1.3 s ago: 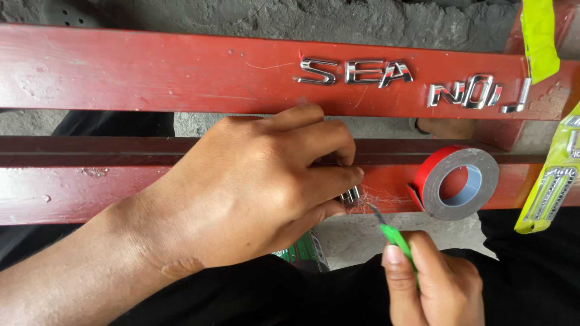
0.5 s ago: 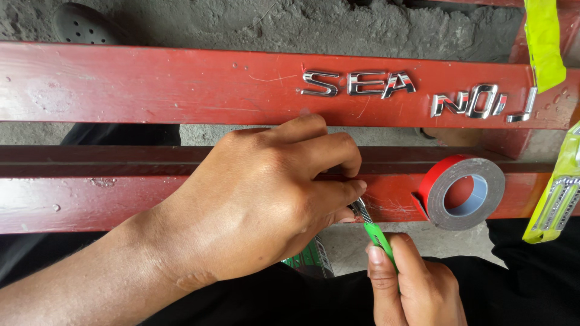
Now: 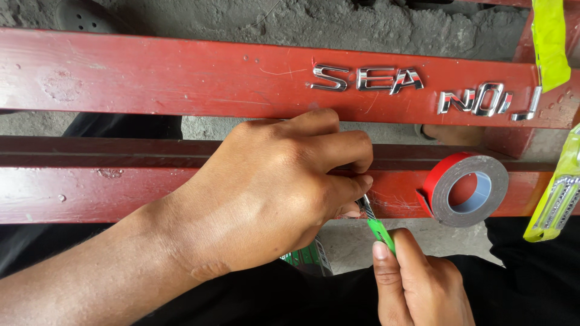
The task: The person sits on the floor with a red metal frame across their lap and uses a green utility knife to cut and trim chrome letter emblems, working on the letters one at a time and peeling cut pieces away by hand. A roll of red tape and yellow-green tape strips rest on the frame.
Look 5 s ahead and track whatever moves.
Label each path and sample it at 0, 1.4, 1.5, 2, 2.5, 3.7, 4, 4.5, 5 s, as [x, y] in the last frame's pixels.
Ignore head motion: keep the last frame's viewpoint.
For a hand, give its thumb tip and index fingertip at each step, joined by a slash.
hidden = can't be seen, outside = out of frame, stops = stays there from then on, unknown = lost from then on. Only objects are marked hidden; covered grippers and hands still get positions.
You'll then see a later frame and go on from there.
green utility knife: [380, 233] [389, 240] [389, 243] [399, 255] [394, 232] [373, 237] [372, 242] [431, 271] [453, 257]
chrome letter emblem: [361, 202] hidden hidden hidden hidden [327, 242] [329, 243] [341, 234] [408, 311]
left hand: [340, 203]/[349, 190] [344, 234]/[336, 230] [343, 232]/[335, 228] [345, 215]/[337, 213] [334, 213]/[330, 205] [288, 209]/[288, 201] [289, 217]/[283, 210] [320, 243]/[308, 237] outside/[385, 321]
right hand: [377, 248]/[388, 250] [380, 252]/[397, 262] [380, 254]/[399, 264] [395, 269]/[403, 273] [387, 243]/[398, 252] [375, 251]/[393, 267] [376, 261]/[395, 281] [414, 288]/[427, 286] [423, 288]/[409, 273]

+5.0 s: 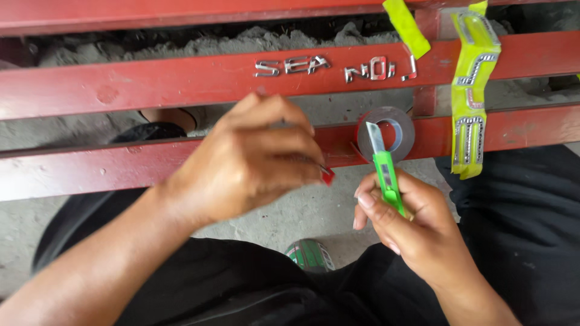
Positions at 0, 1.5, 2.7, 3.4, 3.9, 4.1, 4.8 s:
green utility knife: [386, 176] [460, 166] [447, 215] [468, 213] [451, 229] [451, 227] [443, 239]
chrome letter emblem: [325, 174] [400, 208] [380, 206] [383, 216] [382, 227] [385, 226] [391, 280]
left hand: [306, 191]/[312, 179] [370, 223]/[403, 216] [367, 223]/[369, 223] [372, 223]/[372, 215] [355, 231]/[380, 221] [377, 246]/[407, 237] [382, 323]/[394, 277]
right hand: [370, 201]/[361, 196] [415, 214]/[403, 209] [381, 216]/[390, 200] [390, 227]/[398, 183] [380, 241]/[386, 202] [381, 246]/[386, 207] [390, 290]/[385, 245]

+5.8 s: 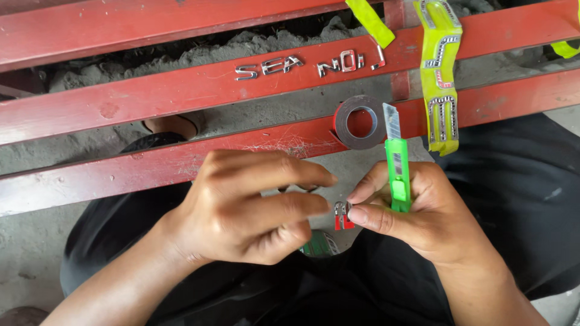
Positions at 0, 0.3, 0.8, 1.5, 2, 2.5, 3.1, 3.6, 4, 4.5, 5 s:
green utility knife: [397, 165] [402, 164] [421, 152] [406, 157] [383, 160] [381, 149] [396, 171] [415, 173] [412, 174] [389, 175] [384, 153]
roll of red tape: [361, 123] [361, 123] [361, 123] [361, 123] [361, 123] [361, 123] [359, 141] [346, 173] [334, 170] [332, 188] [335, 182]
chrome letter emblem: [343, 215] [347, 208] [363, 185] [353, 181] [336, 178] [307, 161] [309, 143] hidden hidden hidden hidden
left hand: [306, 205]/[316, 206] [284, 178]/[298, 176] [281, 177]/[288, 167] [307, 173]/[319, 147] [338, 199]/[339, 156] [307, 183]/[322, 136] [299, 151]/[326, 118] [308, 180]/[318, 147] [316, 178]/[328, 143] [320, 176]/[331, 156] [297, 149]/[304, 118]
right hand: [360, 215]/[358, 204] [361, 207]/[358, 197] [374, 185]/[373, 168] [363, 181]/[364, 163] [352, 185]/[357, 172] [349, 160]/[366, 127] [375, 169]/[382, 145] [365, 189]/[363, 183] [359, 193]/[362, 178] [350, 189]/[347, 181] [343, 165]/[340, 167]

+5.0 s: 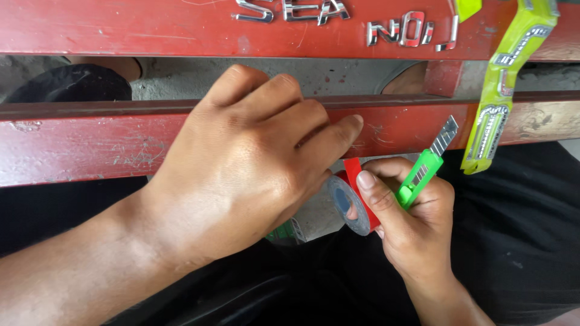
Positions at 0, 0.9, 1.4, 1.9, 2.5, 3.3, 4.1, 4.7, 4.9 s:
green utility knife: [421, 174] [405, 168] [408, 165] [408, 164] [408, 164] [411, 166] [409, 164] stops
left hand: [328, 167]/[350, 122] [311, 164]/[340, 118] [313, 170]/[340, 118] [317, 170]/[342, 117] [318, 162]/[345, 115] [322, 159]/[345, 114] [320, 146]/[342, 111] [328, 168]/[360, 119] [324, 176]/[353, 138]
right hand: [363, 179]/[355, 177] [356, 178]/[346, 179] [358, 182]/[350, 172] [357, 181]/[349, 181] [357, 180]/[349, 185] [358, 184]/[352, 191] [354, 179]/[350, 186] [352, 176]/[352, 173] [349, 175]/[350, 164]

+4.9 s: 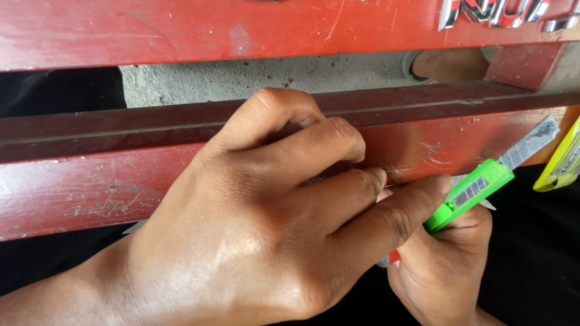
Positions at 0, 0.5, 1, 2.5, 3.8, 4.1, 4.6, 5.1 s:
green utility knife: [472, 189] [472, 187] [460, 182] [458, 180] [425, 193] [421, 188] [439, 191] [435, 184]
roll of red tape: [389, 256] [390, 257] [387, 253] [384, 251] [353, 248] [352, 241] [366, 234] [374, 231]
left hand: [368, 245]/[415, 193] [369, 208]/[419, 145] [362, 200]/[393, 131] [365, 208]/[434, 148] [395, 195]/[472, 197] [398, 207]/[477, 198] [378, 227]/[422, 195] [362, 223]/[360, 208]
right hand: [387, 200]/[389, 188] [387, 202]/[387, 213] [394, 205]/[378, 199] [392, 200]/[386, 191] [370, 224]/[366, 218] [371, 216]/[365, 197] [396, 207]/[374, 207] [392, 205]/[370, 200]

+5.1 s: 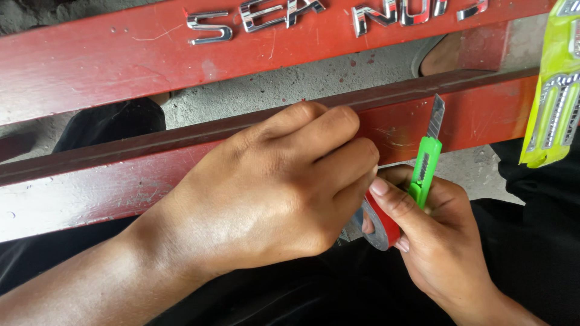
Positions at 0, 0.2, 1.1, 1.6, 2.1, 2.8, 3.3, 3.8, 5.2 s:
green utility knife: [425, 166] [422, 164] [409, 159] [419, 162] [461, 160] [526, 112] [373, 196] [378, 187] [378, 188]
roll of red tape: [377, 220] [372, 223] [354, 213] [360, 214] [397, 195] [428, 157] [437, 158] stops
chrome letter emblem: hidden hidden hidden hidden [340, 198] [353, 162] stops
left hand: [332, 193]/[327, 179] [311, 214]/[317, 187] [341, 200]/[373, 167] [335, 198]/[379, 163] [325, 202]/[347, 193] [344, 184]/[339, 176] [337, 182]/[342, 169] [343, 179]/[348, 164] [341, 184]/[342, 166]
right hand: [386, 190]/[367, 189] [383, 188]/[366, 189] [368, 182]/[352, 188] [375, 187]/[378, 175] [414, 199]/[419, 168] [484, 144]/[539, 110] [373, 227]/[367, 197] [372, 208]/[373, 183] [373, 210]/[374, 182]

